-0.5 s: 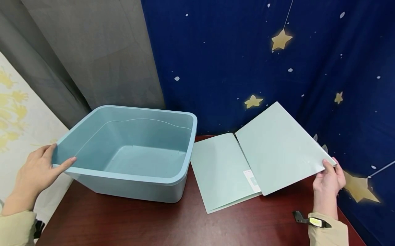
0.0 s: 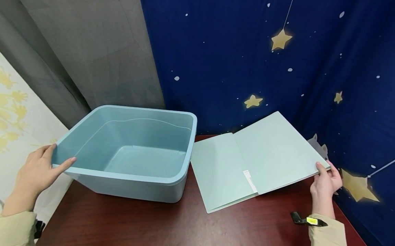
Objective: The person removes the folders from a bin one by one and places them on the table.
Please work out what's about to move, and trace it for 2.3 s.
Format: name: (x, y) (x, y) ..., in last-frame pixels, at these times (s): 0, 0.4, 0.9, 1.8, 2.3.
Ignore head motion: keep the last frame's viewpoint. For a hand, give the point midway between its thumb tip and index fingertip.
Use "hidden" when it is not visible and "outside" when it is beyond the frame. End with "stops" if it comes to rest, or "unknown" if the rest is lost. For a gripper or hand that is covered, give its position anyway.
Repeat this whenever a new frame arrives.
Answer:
pale green folder: (277, 152) (276, 155) (275, 157) (274, 160) (273, 163)
right hand: (318, 161) (318, 165) (317, 168) (316, 171) (314, 165)

